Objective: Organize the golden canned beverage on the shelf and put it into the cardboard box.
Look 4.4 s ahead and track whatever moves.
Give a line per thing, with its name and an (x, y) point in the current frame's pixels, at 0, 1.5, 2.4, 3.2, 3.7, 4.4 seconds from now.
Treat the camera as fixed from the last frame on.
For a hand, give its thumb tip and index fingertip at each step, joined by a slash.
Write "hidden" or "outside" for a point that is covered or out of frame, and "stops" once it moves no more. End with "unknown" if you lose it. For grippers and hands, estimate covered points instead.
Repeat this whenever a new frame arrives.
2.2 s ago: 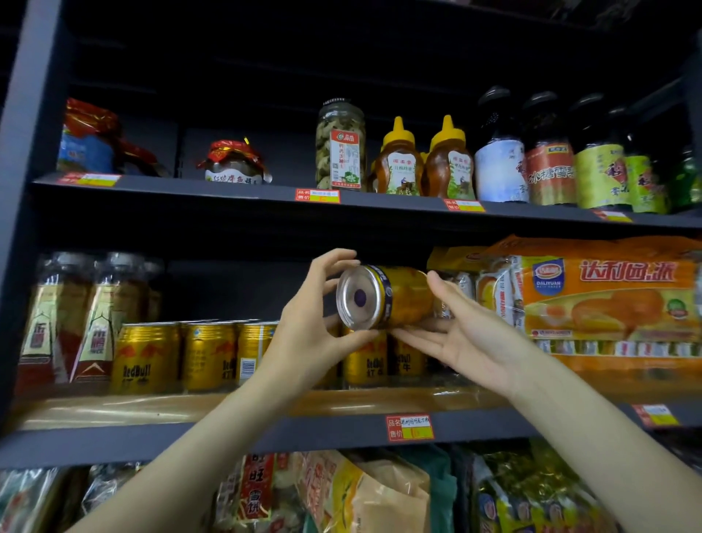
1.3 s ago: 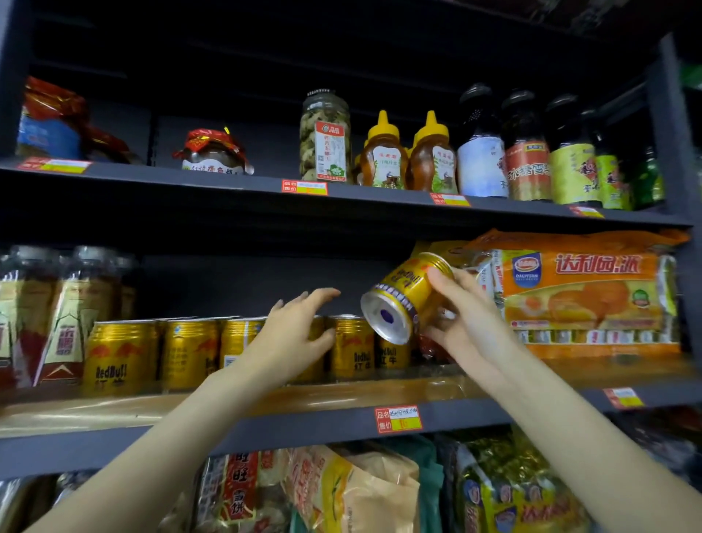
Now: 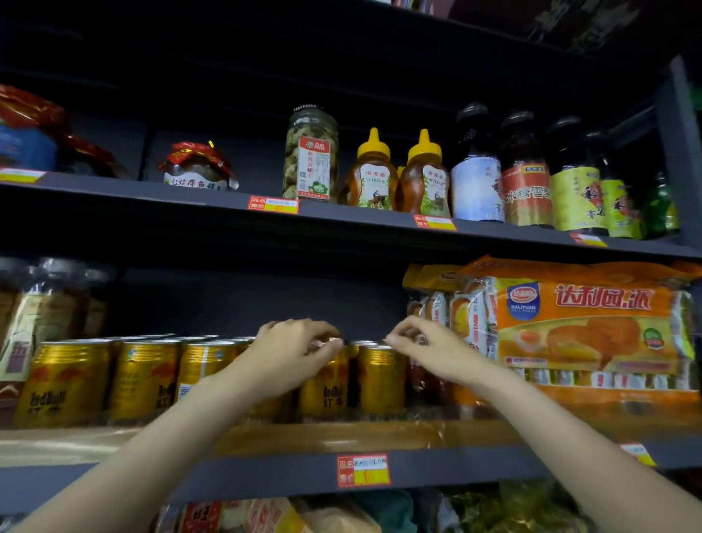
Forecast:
golden Red Bull can: hidden (455, 385) (358, 370) (330, 339) (401, 358) (383, 366)
left hand: (345, 335)/(345, 320) (387, 384)/(375, 339) (352, 411)/(343, 304) (352, 396)/(326, 273) (342, 393)/(352, 329) (314, 367)/(325, 322)
right hand: (383, 336)/(386, 333) (439, 374)/(419, 348) (403, 339)/(379, 341) (395, 330)/(363, 326) (394, 343)/(424, 275) (361, 339)/(381, 321)

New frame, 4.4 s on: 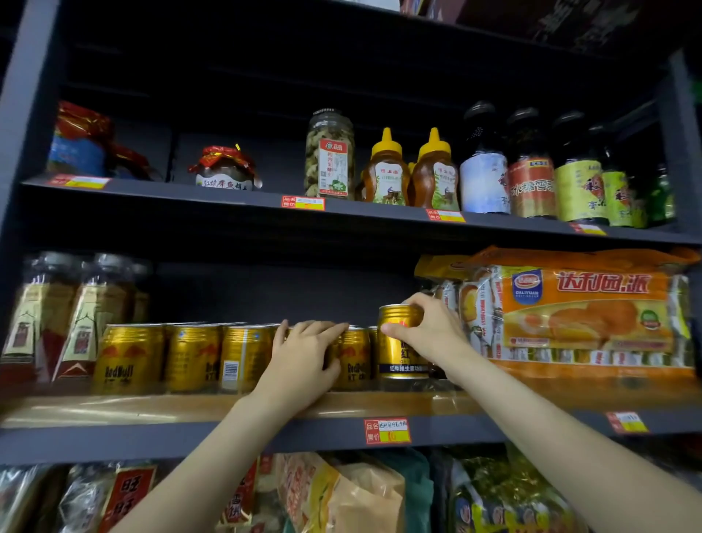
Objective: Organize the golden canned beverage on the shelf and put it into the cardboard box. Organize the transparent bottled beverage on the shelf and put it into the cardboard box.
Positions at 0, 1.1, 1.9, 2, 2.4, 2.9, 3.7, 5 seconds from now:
golden Red Bull can: (403, 343) (394, 358) stops
clear drink bottle with gold and red label: (93, 319) (93, 319) (93, 319) (93, 319) (93, 319) (93, 319) (86, 314) (4, 288)
left hand: (340, 346)/(348, 307) (221, 355)/(239, 331) outside outside outside outside (15, 338)/outside outside
right hand: (381, 321)/(398, 305) (310, 344)/(321, 308) outside outside outside outside (63, 302)/(88, 244) (81, 254)/(121, 277)

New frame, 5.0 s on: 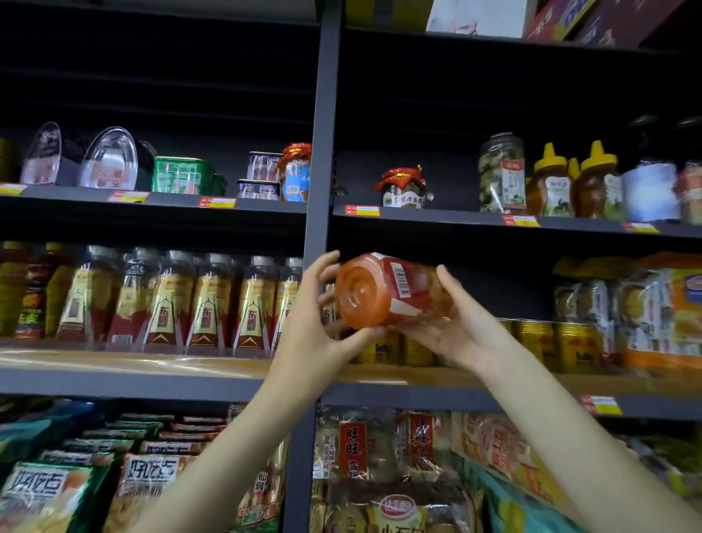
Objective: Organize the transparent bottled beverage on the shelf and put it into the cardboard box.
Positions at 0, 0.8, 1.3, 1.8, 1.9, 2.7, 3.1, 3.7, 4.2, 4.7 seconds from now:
clear drink bottle with gold and red label: (393, 291) (395, 299) (412, 301) (399, 316) (399, 319) (555, 300) (663, 298) (644, 320) (615, 320) (615, 320)
left hand: (390, 330)/(353, 255) (376, 338)/(351, 301) (393, 343)/(364, 308) (422, 358)/(383, 261) (414, 362)/(381, 272) (486, 345)/(488, 315) (556, 336)/(543, 313) (538, 336)/(524, 317) (332, 309)/(323, 272) (329, 311)/(326, 261)
right hand: (428, 269)/(417, 282) (412, 281)/(423, 270) (428, 286)/(438, 259) (431, 293)/(420, 314) (430, 291)/(423, 310) (531, 291)/(591, 235) (619, 288)/(660, 235) (602, 301)/(633, 270) (382, 283)/(389, 253) (329, 303)/(338, 256)

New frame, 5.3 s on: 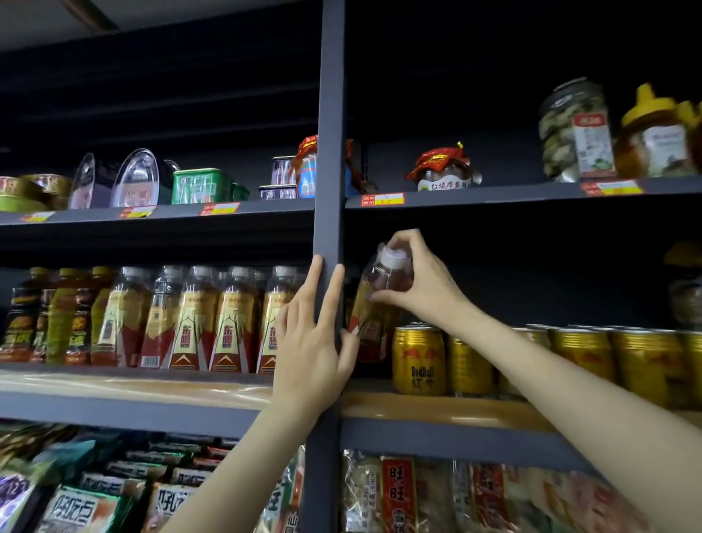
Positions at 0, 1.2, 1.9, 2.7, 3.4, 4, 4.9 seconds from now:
clear drink bottle with gold and red label: (380, 304) (417, 276) (414, 293) (423, 320) outside outside outside
left hand: (349, 325)/(339, 265) (360, 316)/(331, 261) (383, 348)/(357, 274) (383, 397)/(376, 299) (567, 367)/(576, 331) outside (687, 350)/(661, 322)
right hand: (366, 297)/(386, 247) (459, 252)/(506, 235) (458, 272)/(517, 248) (457, 285)/(509, 261) (671, 326)/outside outside outside

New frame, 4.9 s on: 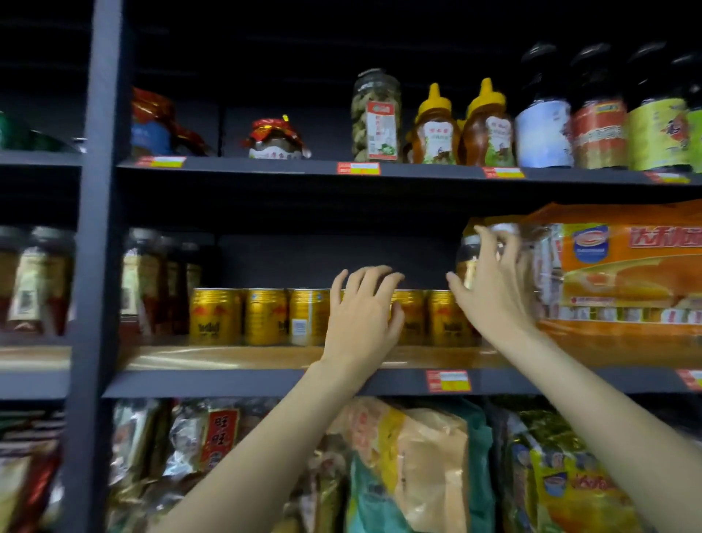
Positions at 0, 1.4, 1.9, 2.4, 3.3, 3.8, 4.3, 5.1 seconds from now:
clear drink bottle with gold and red label: (505, 280) hidden (429, 281) stops
clear drink bottle with gold and red label: (140, 286) (100, 280) outside outside outside outside outside outside
left hand: (397, 299)/(400, 280) (53, 309)/(83, 274) outside outside outside outside outside outside/(18, 239)
right hand: (450, 270)/(480, 221) (88, 287)/(129, 224) outside outside outside outside outside (49, 281)/(69, 202)

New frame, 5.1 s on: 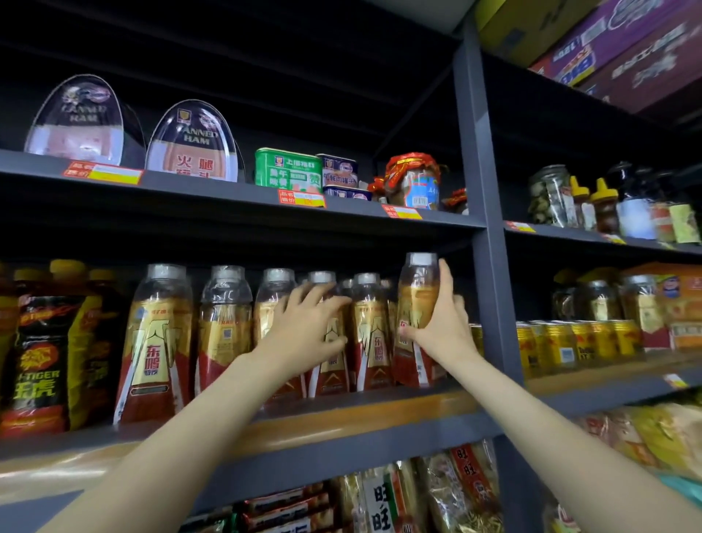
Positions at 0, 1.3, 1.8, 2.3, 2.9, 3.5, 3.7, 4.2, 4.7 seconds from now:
clear drink bottle with gold and red label: (420, 321) (430, 328) (445, 338) (445, 338) (445, 338) (445, 338) (445, 338) hidden hidden
clear drink bottle with gold and red label: hidden (392, 330) (402, 330) (421, 327) (397, 278) (342, 314) (352, 333) (388, 307) (407, 310)
left hand: (349, 332)/(352, 287) (345, 353)/(348, 289) (345, 353)/(349, 289) (343, 348)/(347, 289) (375, 314)/(345, 264) (362, 348)/(333, 257) (362, 372)/(356, 275) (356, 377)/(345, 328) (321, 344)/(325, 306)
right hand: (397, 328)/(439, 255) (408, 309)/(425, 272) (396, 321)/(399, 270) (396, 340)/(432, 265) (406, 272)/(400, 260) (372, 295)/(353, 318) (387, 296)/(364, 310) (365, 318)/(405, 262) (387, 340)/(414, 250)

